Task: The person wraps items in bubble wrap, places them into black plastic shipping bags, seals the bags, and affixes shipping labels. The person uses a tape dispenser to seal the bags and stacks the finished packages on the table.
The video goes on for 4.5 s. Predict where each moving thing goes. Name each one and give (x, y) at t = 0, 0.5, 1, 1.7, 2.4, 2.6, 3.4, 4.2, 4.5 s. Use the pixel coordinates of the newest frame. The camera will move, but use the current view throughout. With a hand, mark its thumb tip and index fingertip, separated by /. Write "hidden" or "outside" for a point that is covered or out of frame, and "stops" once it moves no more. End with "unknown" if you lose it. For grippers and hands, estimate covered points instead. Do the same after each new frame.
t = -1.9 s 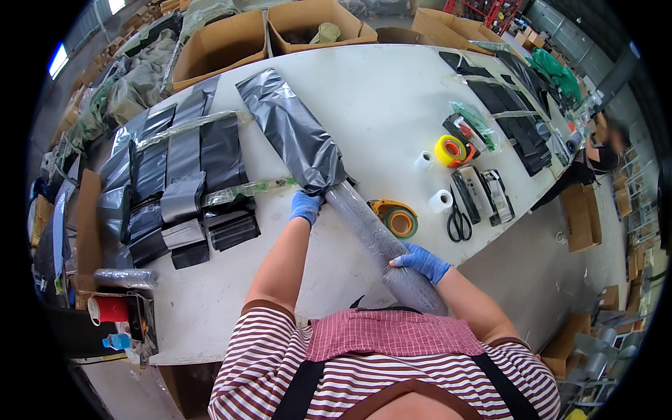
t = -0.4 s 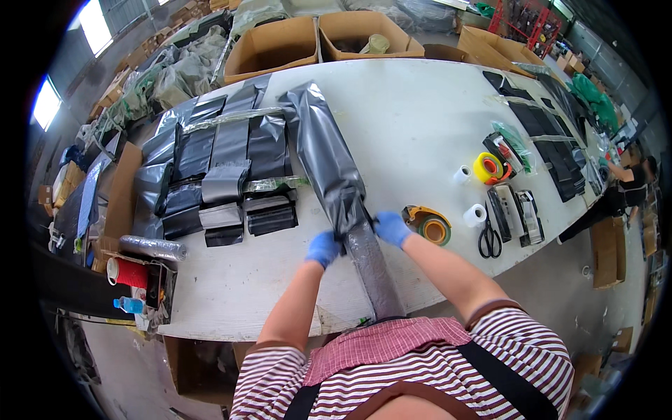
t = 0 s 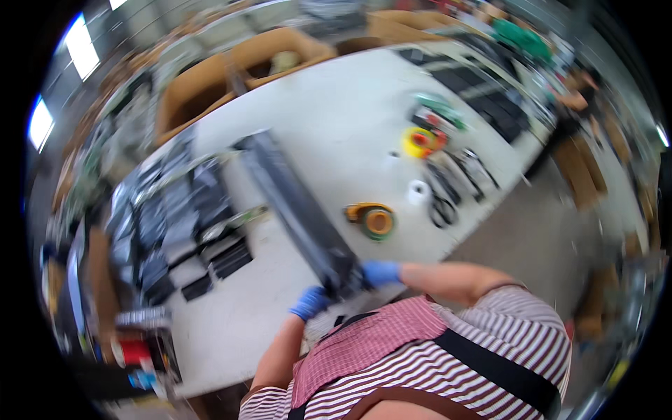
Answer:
black plastic shipping bag: (299, 215) (291, 201) (283, 203) (294, 201) (294, 194) (296, 193) (292, 205) (290, 209) (294, 210)
small insert card: hidden hidden (472, 182) (427, 199) hidden hidden hidden hidden hidden
left hand: (327, 296)/(328, 293) (305, 280)/(306, 282) (299, 281)/(299, 285) (320, 279)/(319, 280) (321, 256)/(326, 262) (319, 259)/(325, 264) (308, 281)/(312, 285) (282, 282)/(266, 260) (309, 260)/(313, 234)
right hand: (357, 281)/(353, 280) (420, 223)/(415, 220) (479, 189)/(475, 184) (434, 199)/(430, 202) (334, 275)/(328, 265) (336, 277)/(330, 268) (464, 291)/(465, 291) (353, 260)/(345, 255) (362, 266)/(353, 260)

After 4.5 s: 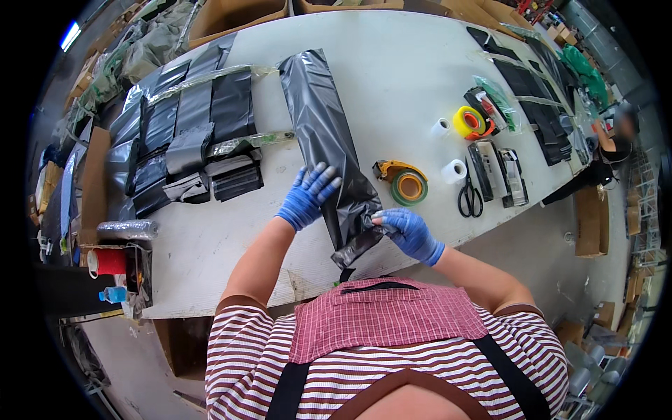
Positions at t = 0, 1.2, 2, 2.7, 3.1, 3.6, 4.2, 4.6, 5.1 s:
black plastic shipping bag: (328, 147) (330, 158) (323, 152) (337, 157) (329, 162) (348, 173) (336, 166) (345, 164) (345, 164)
white shipping label: hidden hidden hidden hidden hidden hidden (482, 162) (443, 162) (386, 186)
left hand: (324, 204)/(338, 178) (309, 186)/(304, 180) (333, 189)/(295, 157) (336, 197)/(308, 162) (336, 189)/(302, 162) (314, 199)/(297, 181) (346, 216)/(319, 192) (374, 201)/(371, 191) (404, 219)/(401, 205)
right hand: (383, 229)/(377, 220) (351, 179)/(357, 181) (359, 212)/(359, 217) (480, 180)/(480, 177) (475, 176)/(478, 173) (483, 178)/(483, 180) (483, 175)/(482, 174) (453, 188)/(451, 180) (429, 217)/(420, 216)

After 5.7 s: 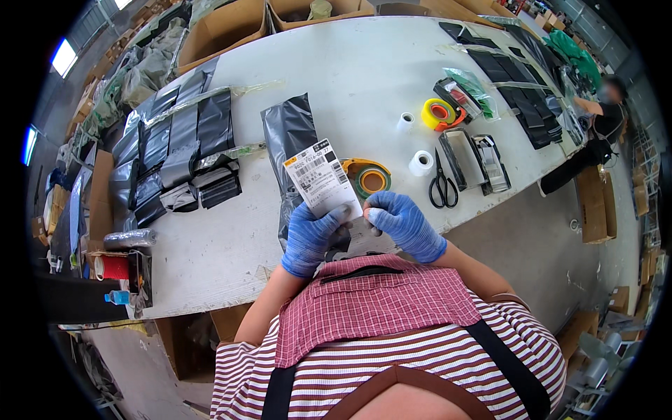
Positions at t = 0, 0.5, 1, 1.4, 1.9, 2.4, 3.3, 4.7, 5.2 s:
black plastic shipping bag: (294, 163) (294, 163) (294, 163) (294, 163) (294, 163) (290, 166) (284, 179) (256, 203) (270, 193)
orange tape dispenser with green tape: (368, 176) (368, 176) (368, 176) (368, 176) (368, 176) (366, 178) (367, 192) (352, 211) (345, 226)
white shipping label: (323, 182) (352, 193) (320, 178) (287, 140) (285, 142) (282, 145) (285, 146) hidden hidden
left hand: (345, 208)/(341, 198) (360, 214)/(361, 207) (287, 174)/(293, 175) (298, 154)/(291, 155) (314, 140)/(307, 125) (307, 187)/(306, 163) (277, 198)/(286, 210) (269, 243)/(262, 225) (277, 236)/(265, 212)
right hand: (369, 211)/(364, 215) (367, 209)/(365, 207) (441, 206)/(444, 205) (487, 289)/(489, 291) (414, 212)/(418, 215) (376, 185)/(376, 177) (381, 209)/(379, 177) (365, 223)/(364, 196) (357, 241)/(355, 208)

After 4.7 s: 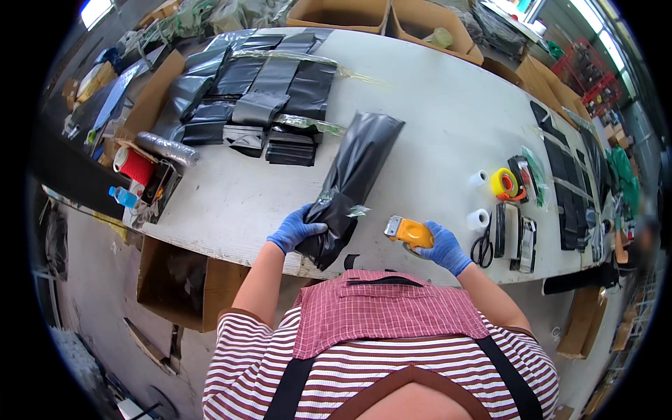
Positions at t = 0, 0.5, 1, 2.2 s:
black plastic shipping bag: (350, 187) (363, 185) (367, 173) (402, 134)
orange tape dispenser with green tape: (411, 233) (406, 244) (391, 231) (438, 218)
white shipping label: hidden hidden (390, 172) (392, 111)
left hand: (326, 226)/(321, 206) (334, 223)/(329, 195) (346, 228)/(340, 188) (400, 163)/(392, 149)
right hand: (415, 248)/(424, 225) (408, 262)/(419, 233) (387, 231)/(392, 224) (388, 230)/(387, 211)

